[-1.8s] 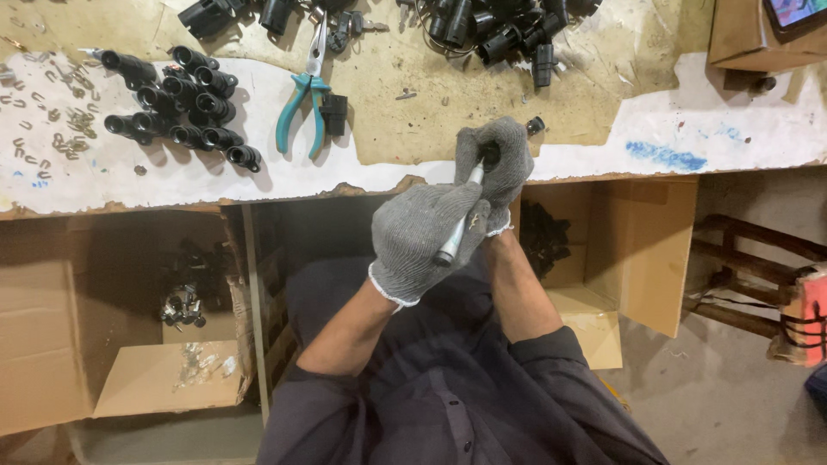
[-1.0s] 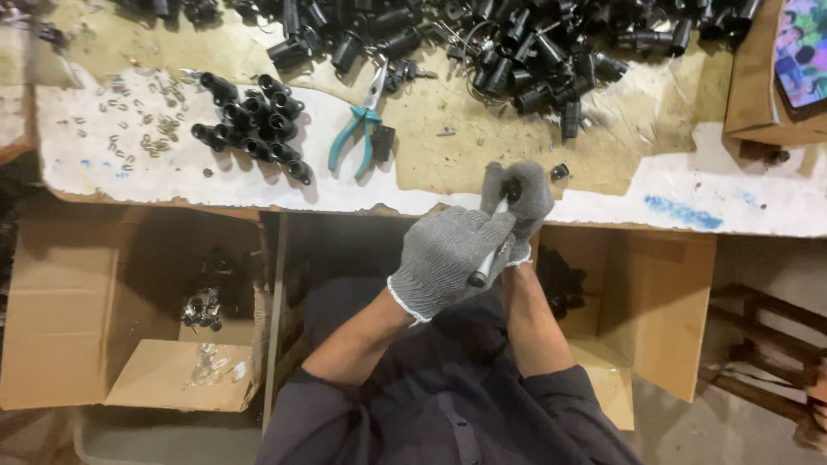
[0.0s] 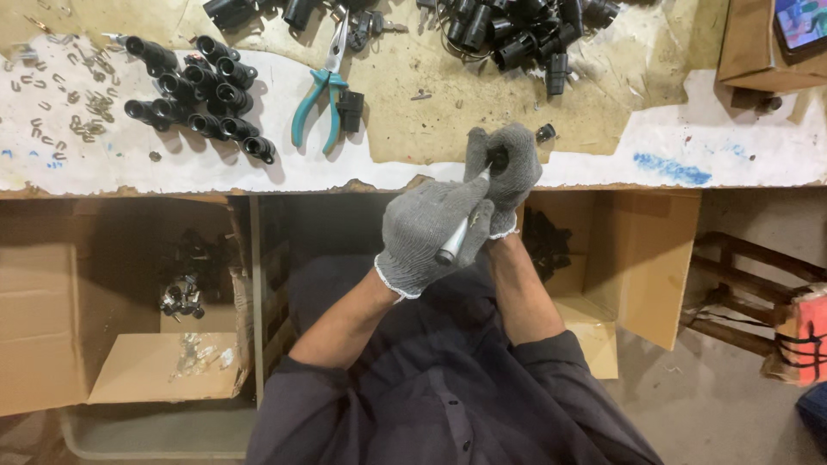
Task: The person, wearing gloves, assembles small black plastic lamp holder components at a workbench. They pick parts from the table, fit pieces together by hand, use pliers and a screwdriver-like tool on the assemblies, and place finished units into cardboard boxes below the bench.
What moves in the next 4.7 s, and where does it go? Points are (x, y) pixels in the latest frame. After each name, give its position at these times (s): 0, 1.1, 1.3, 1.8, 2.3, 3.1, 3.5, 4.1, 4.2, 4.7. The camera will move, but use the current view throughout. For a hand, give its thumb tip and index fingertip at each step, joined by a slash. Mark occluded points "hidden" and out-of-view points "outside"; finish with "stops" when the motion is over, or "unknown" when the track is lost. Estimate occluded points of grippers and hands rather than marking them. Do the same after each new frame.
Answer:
silver screwdriver-like tool: (461, 222) (464, 222) (466, 221) (471, 220) (446, 203) (420, 188) (400, 163) (404, 157) (401, 155) (398, 133)
black plastic socket housing: (498, 158) (498, 160) (498, 160) (499, 162) (499, 161) (499, 143) (532, 169) (378, 256) (334, 281) (485, 122)
small metal cylinder insert: hidden hidden hidden hidden hidden hidden (493, 131) (243, 284) (152, 319) hidden
left hand: (486, 205)/(483, 179) (491, 209)/(488, 183) (491, 207)/(489, 182) (496, 207)/(495, 181) (481, 197)/(487, 173) (457, 185)/(451, 166) (447, 143)/(426, 117) (440, 131)/(420, 111) (437, 130)/(417, 110) (458, 118)/(410, 76)
right hand: (474, 134)/(491, 144) (473, 131)/(492, 142) (472, 135)/(493, 143) (475, 138)/(490, 146) (472, 140)/(492, 149) (488, 122)/(505, 118) (518, 133)/(536, 127) (315, 285)/(299, 251) (304, 297)/(294, 258) (508, 120)/(498, 99)

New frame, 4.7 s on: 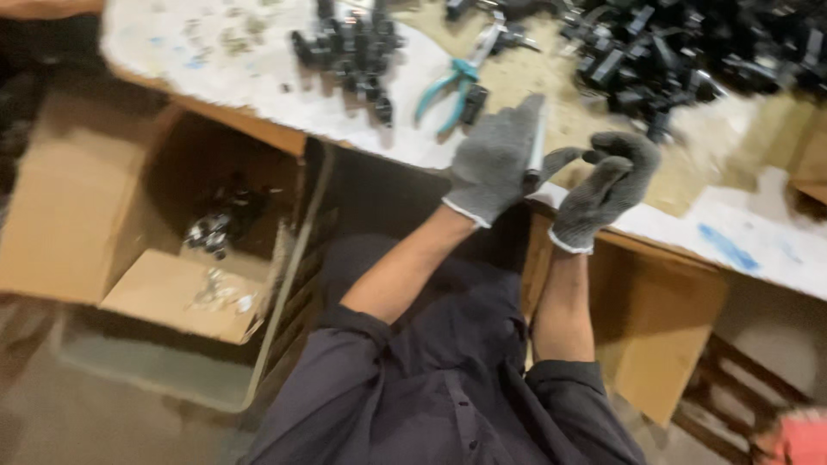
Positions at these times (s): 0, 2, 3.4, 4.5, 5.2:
silver screwdriver-like tool: (536, 139) (531, 104) stops
black plastic socket housing: (594, 156) (568, 146) (599, 166) (607, 159) (616, 164)
right hand: (624, 160)/(609, 140) (599, 134)/(583, 137) (658, 145)/(610, 144) (661, 145)/(616, 137) (663, 151)/(616, 137)

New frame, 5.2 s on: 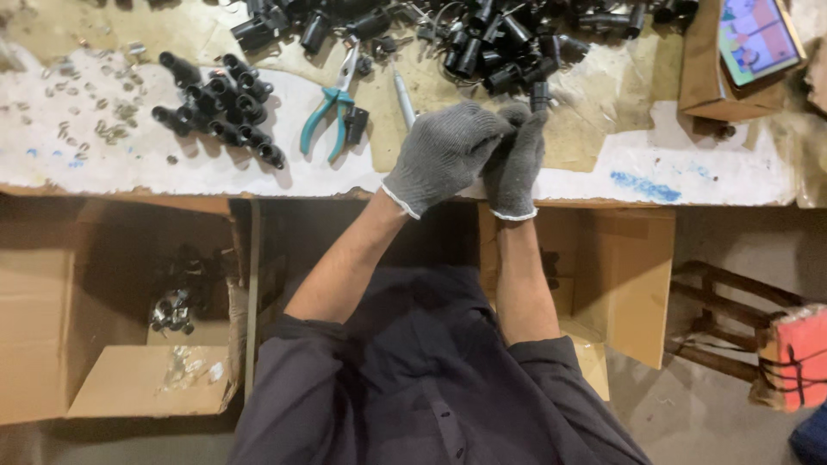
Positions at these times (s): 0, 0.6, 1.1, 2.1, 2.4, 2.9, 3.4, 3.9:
black plastic socket housing: (501, 139) hidden hidden (204, 49) stops
black plastic socket housing: hidden hidden hidden (478, 73) (498, 120) (472, 134) (475, 115) (476, 119)
left hand: (493, 139)/(504, 119) (297, 75)/(297, 50) unknown
right hand: (545, 114)/(502, 113) (538, 119)/(497, 95) (526, 114)/(495, 99) (463, 69)/(474, 46) (518, 117)/(505, 95) (487, 125)/(482, 113) (492, 102)/(483, 99) (493, 107)/(483, 103)

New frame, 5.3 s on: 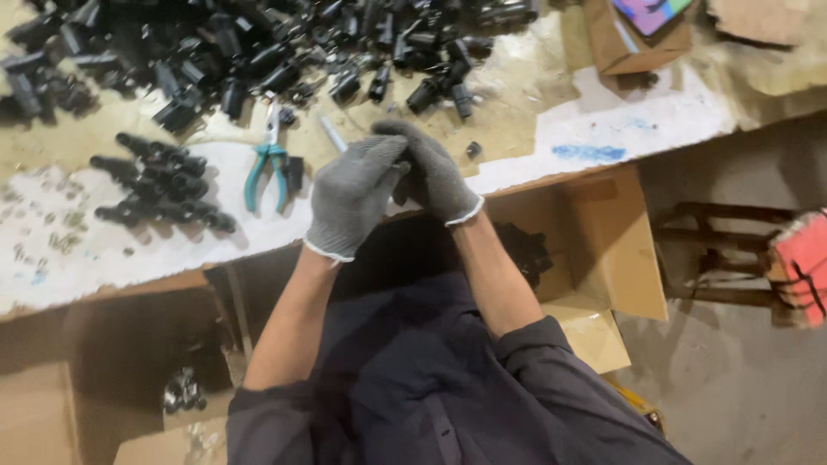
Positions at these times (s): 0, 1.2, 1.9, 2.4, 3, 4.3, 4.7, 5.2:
black plastic socket housing: (404, 174) (196, 135) stops
black plastic housing with metal tab: hidden hidden hidden hidden hidden hidden (381, 87) (362, 181)
left hand: (403, 166)/(399, 135) (132, 128)/(99, 113) (87, 168)/(85, 159) (121, 176)/(110, 169) (118, 182)/(101, 169) (337, 189)/(328, 158) (325, 181)/(322, 156) (343, 184)/(335, 157)
right hand: (416, 134)/(386, 129) (426, 113)/(401, 113) (442, 102)/(411, 109) (436, 101)/(405, 109) (437, 100)/(405, 105) (374, 91)/(388, 79) (381, 90)/(386, 69) (376, 154)/(373, 139)

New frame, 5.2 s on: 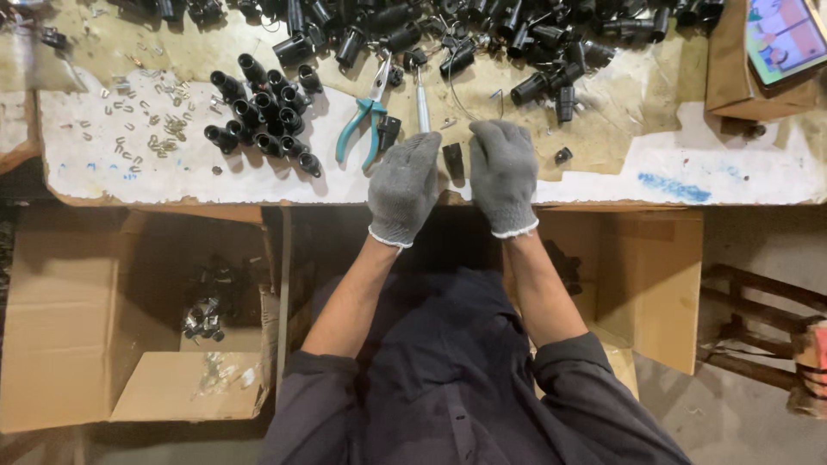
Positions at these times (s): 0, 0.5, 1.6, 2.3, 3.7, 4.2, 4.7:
black plastic housing with metal tab: (454, 161) (481, 144) (529, 145) hidden hidden (535, 147) (535, 147)
black plastic socket housing: hidden hidden hidden (484, 129) (539, 148) (501, 234) (496, 249)
left hand: (432, 160)/(436, 132) (437, 145)/(447, 118) (439, 71)/(433, 59) (481, 132)/(479, 125) (414, 51)/(422, 36) (468, 230)/(478, 218) (484, 237)/(492, 224)
right hand: (471, 139)/(474, 124) (476, 150)/(485, 133) (504, 132)/(521, 115) (495, 142)/(529, 113) (519, 145)/(543, 137) (527, 226)/(511, 214) (515, 230)/(490, 228)

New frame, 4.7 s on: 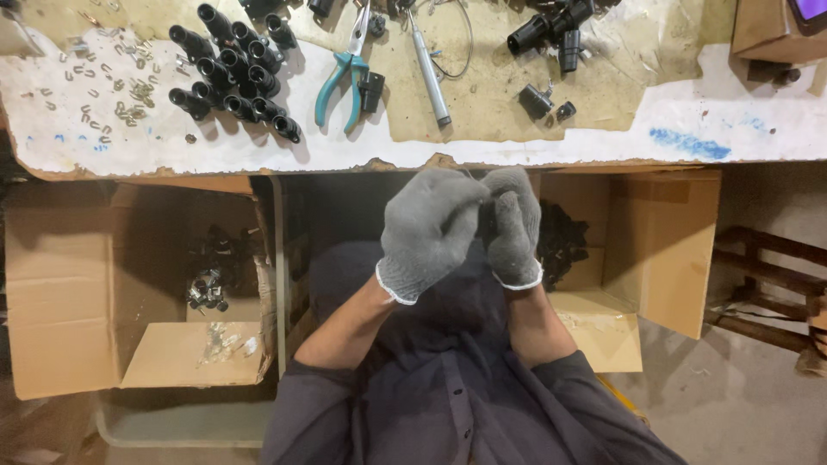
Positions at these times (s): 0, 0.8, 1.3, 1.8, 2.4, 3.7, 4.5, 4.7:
black plastic socket housing: (487, 213) (202, 169) (181, 82) (165, 18) stops
left hand: (473, 201)/(480, 187) (216, 137)/(204, 134) unknown
right hand: (508, 192)/(483, 191) (488, 122)/(496, 112) (478, 115)/(478, 121) (475, 116)/(474, 123) (472, 118)/(475, 122) (471, 109)/(504, 109) (443, 144)/(460, 156) (432, 118)/(447, 129)

